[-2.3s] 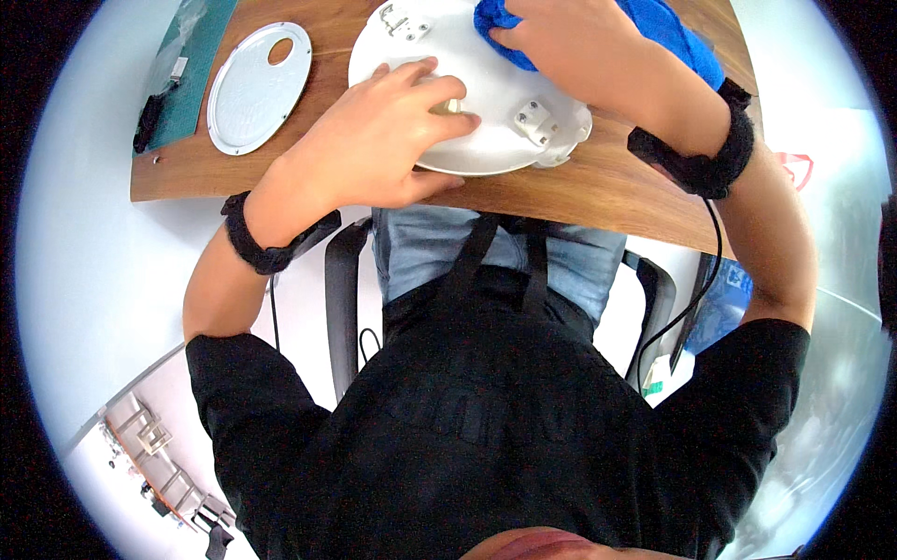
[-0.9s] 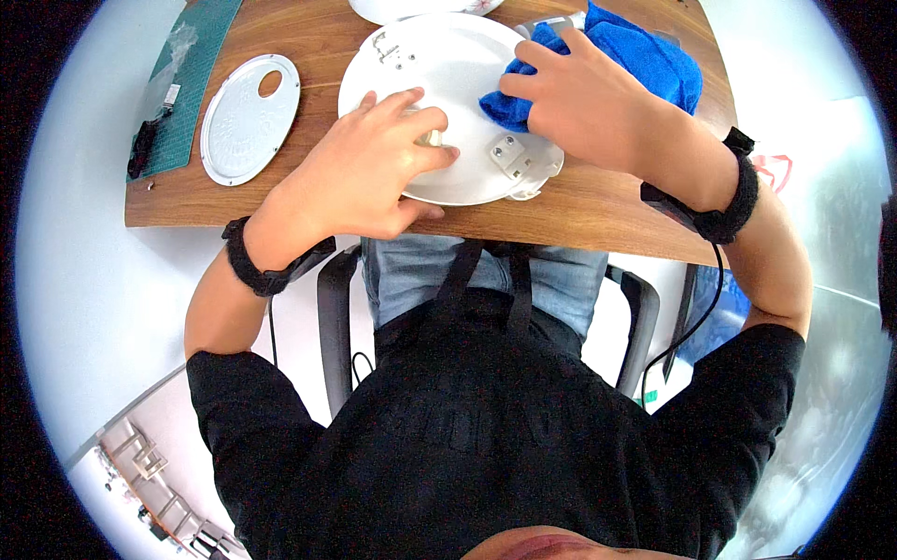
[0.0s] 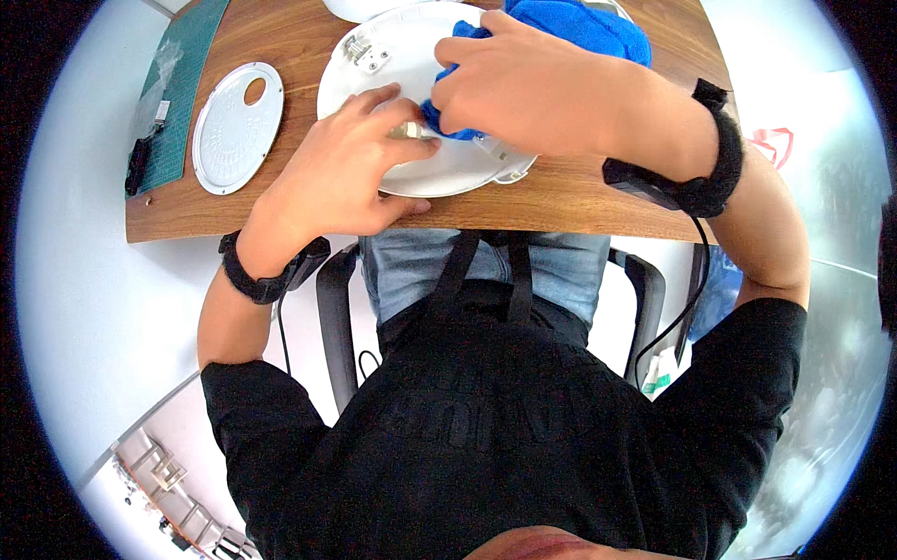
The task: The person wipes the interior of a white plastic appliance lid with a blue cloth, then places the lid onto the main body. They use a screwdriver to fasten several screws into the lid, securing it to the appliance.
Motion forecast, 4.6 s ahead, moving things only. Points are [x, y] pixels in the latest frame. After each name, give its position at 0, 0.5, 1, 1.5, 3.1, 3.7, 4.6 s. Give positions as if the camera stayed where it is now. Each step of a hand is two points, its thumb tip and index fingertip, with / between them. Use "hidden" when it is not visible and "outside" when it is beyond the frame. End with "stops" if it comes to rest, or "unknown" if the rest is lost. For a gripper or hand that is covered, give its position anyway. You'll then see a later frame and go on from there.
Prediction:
white plastic appliance lid: [418, 95] [432, 95] [427, 97] [429, 100] [424, 87] [436, 90] [457, 104]
blue cloth: [568, 31] [606, 39] [585, 60] [588, 58] [585, 55] [596, 49] [575, 69]
left hand: [407, 202]/[430, 147] [407, 202]/[428, 149] [401, 204]/[429, 150] [403, 203]/[431, 147] [417, 184]/[451, 123] [355, 178]/[411, 112] [377, 178]/[420, 144]
right hand: [482, 120]/[468, 118] [544, 136]/[524, 139] [521, 161]/[494, 158] [521, 160]/[511, 159] [524, 155]/[520, 151] [533, 137]/[528, 132] [577, 105]/[576, 104]

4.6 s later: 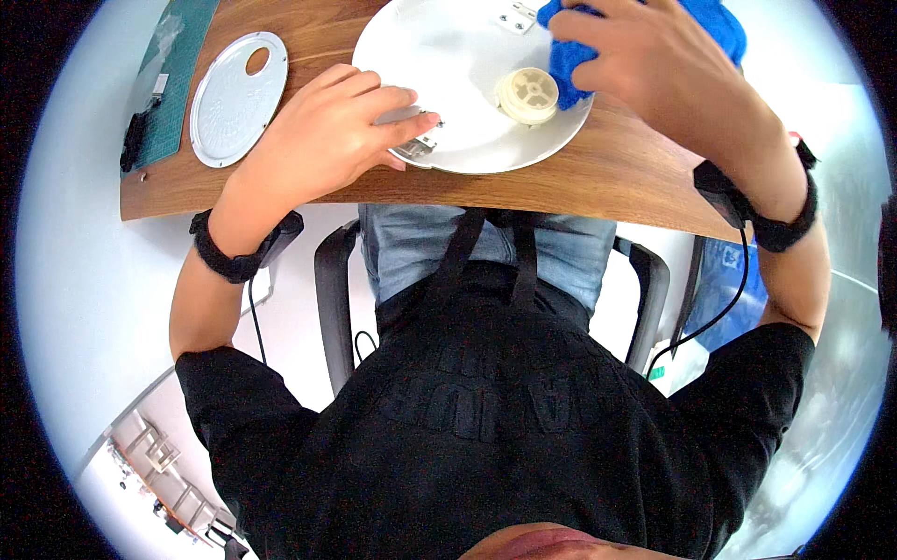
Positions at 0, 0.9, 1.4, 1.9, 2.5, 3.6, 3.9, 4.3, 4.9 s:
white plastic appliance lid: [471, 77] [411, 57] [420, 56] [454, 73] [460, 83] [475, 68] [479, 65] [478, 63] [421, 68]
blue cloth: [596, 49] [559, 47] [574, 42] [569, 4] outside outside [668, 77] [654, 118] [681, 122]
left hand: [383, 152]/[429, 117] [407, 159]/[427, 130] [409, 154]/[425, 126] [377, 136]/[404, 126] [376, 140]/[409, 132] [393, 145]/[417, 134] [401, 146]/[411, 131] [395, 144]/[414, 126] [335, 139]/[335, 129]
right hand: [596, 85]/[596, 85] [490, 157]/[490, 147] [503, 142]/[498, 140] [505, 86]/[466, 85] [460, 62]/[459, 44] [564, 15]/outside [691, 71]/[634, 23] [657, 107]/[615, 62] [573, 104]/[543, 57]

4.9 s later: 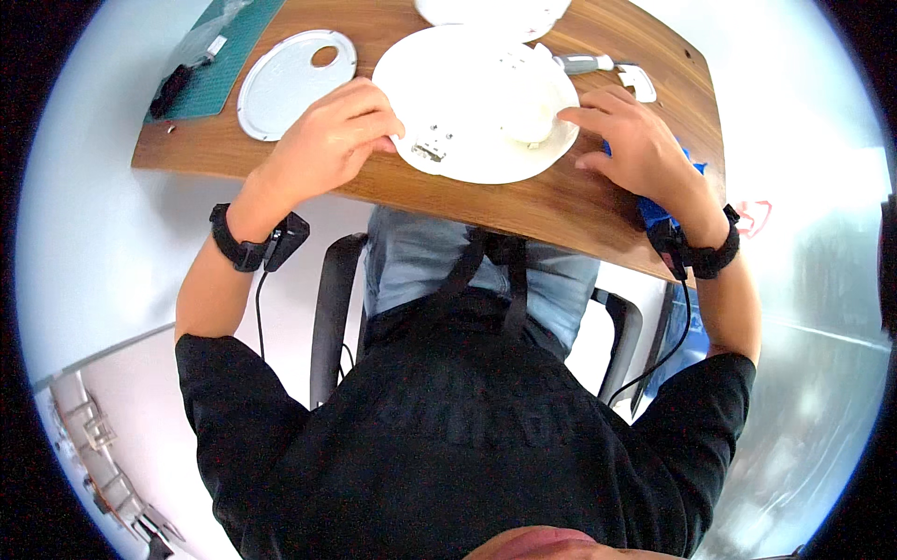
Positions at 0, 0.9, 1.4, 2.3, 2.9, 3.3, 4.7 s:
white plastic appliance lid: [475, 102] [260, 27] [291, 29] [305, 39] [309, 29] [303, 22] outside
round metal inner lid plate: [292, 81] [292, 81] [292, 81] [292, 81] [291, 101] [296, 103] [412, 106]
left hand: [389, 141]/[395, 132] [233, 55]/[195, 22] [270, 92]/[256, 30] [274, 106]/[267, 49] [288, 94]/[293, 49] [290, 82]/[299, 46] [363, 57]/[375, 55]
right hand: [583, 157]/[567, 114] outside [348, 9]/[372, 18] [358, 60]/[373, 58] [347, 77]/[360, 91] [366, 79]/[374, 87] [470, 65]/[472, 67]

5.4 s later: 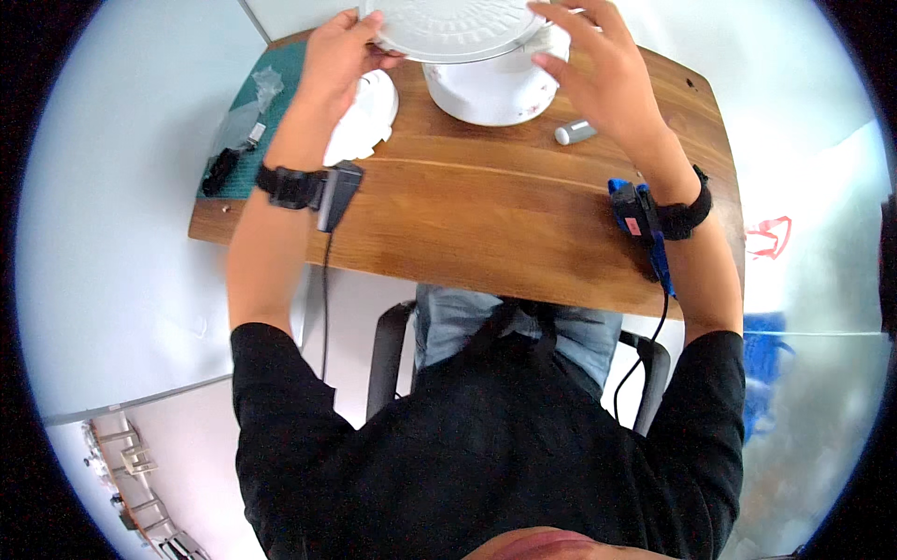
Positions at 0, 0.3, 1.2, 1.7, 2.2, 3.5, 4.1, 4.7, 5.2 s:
blue cloth: [653, 245] [653, 245] [653, 245] [653, 245] [653, 245] [653, 245] [653, 245] [649, 227] [710, 185]
round metal inner lid plate: [455, 21] [479, 7] [496, 7] [489, 7] [487, 7] [499, 47] [500, 47] [489, 41] [489, 41]
white rice cooker body: [493, 84] [493, 84] [493, 84] [493, 84] [495, 75] [504, 126] [493, 116] [488, 93] [488, 93]
gray-handled screwdriver: [576, 132] [576, 132] [576, 132] [576, 132] [576, 132] [576, 132] [576, 132] [576, 132] [593, 114]
left hand: [371, 16]/[375, 18] outside/[418, 8] [460, 33]/[421, 52] [473, 43]/[436, 31] [473, 86]/[467, 36] [469, 133]/[468, 76] [446, 127]/[442, 65] [582, 200]/[597, 174] [572, 143]/[585, 111]
right hand: [548, 49]/outside [536, 42]/[524, 18] [551, 34]/[537, 23] [553, 38]/[533, 28] [528, 74]/[528, 23] [542, 122]/[549, 59] [551, 131]/[557, 62] [659, 247]/[651, 198] [690, 161]/[708, 130]

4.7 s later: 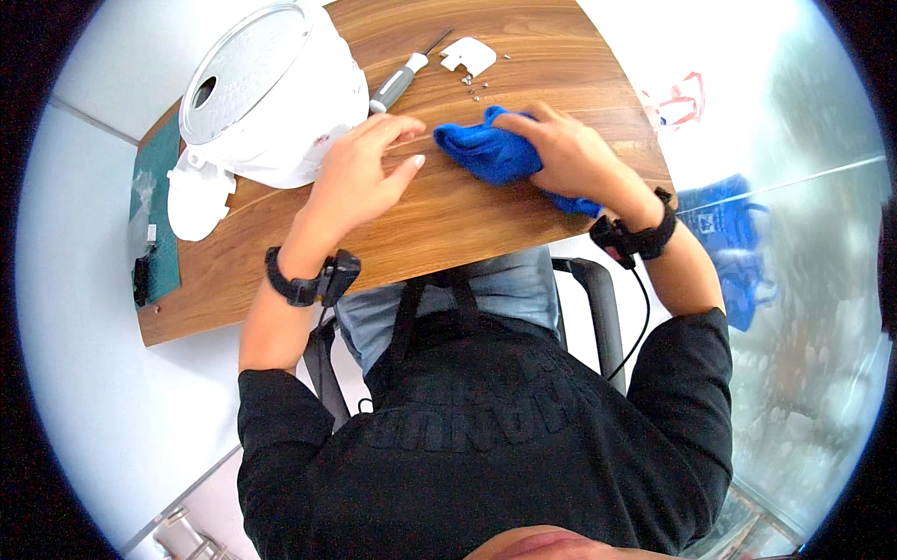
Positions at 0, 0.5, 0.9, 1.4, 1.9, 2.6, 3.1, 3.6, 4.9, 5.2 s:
blue cloth: [502, 151] [566, 78] [595, 77] stops
gray-handled screwdriver: [399, 83] [417, 63] [423, 58] [466, 32] outside outside [482, 3] [462, 14] [187, 65] [192, 76]
small metal screw: hidden hidden hidden hidden hidden [438, 87] [434, 95] [432, 117] [227, 126] [235, 124]
left hand: [412, 159]/[416, 126] [407, 103]/[409, 65] [417, 93]/[405, 47] [449, 26]/[423, 3] [472, 109]/[473, 99] [434, 89]/[435, 86] [436, 95]/[437, 82] [431, 118]/[437, 103] [226, 132]/[216, 104] [234, 127]/[225, 99]
right hand: [539, 164]/[503, 119] [546, 60]/[555, 19] [469, 57]/[443, 20] [475, 13]/outside outside outside outside [459, 4]/outside [140, 46]/[152, 44] [135, 52]/[147, 46]

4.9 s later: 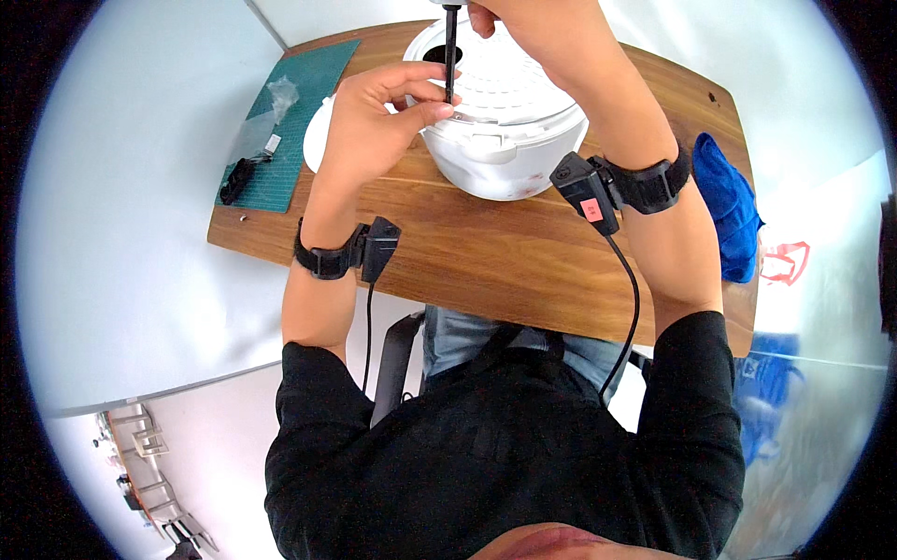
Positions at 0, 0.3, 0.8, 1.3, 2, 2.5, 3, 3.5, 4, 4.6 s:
gray-handled screwdriver: [451, 22] [457, 39] [458, 30] [449, 23] [444, 27] [460, 41] [453, 26] [458, 50] [448, 50] [446, 52]
left hand: [446, 110]/[448, 76] [459, 112]/[461, 78] [462, 101]/[460, 86] [463, 99]/[466, 88] [460, 90]/[463, 84] [467, 93]/[462, 89] [467, 89]/[464, 85] [471, 90]/[472, 83] [464, 83]/[460, 79] [488, 122]/[481, 87]
right hand: outside outside outside outside outside [413, 3]/outside [412, 36]/[415, 2] [421, 7]/outside outside outside

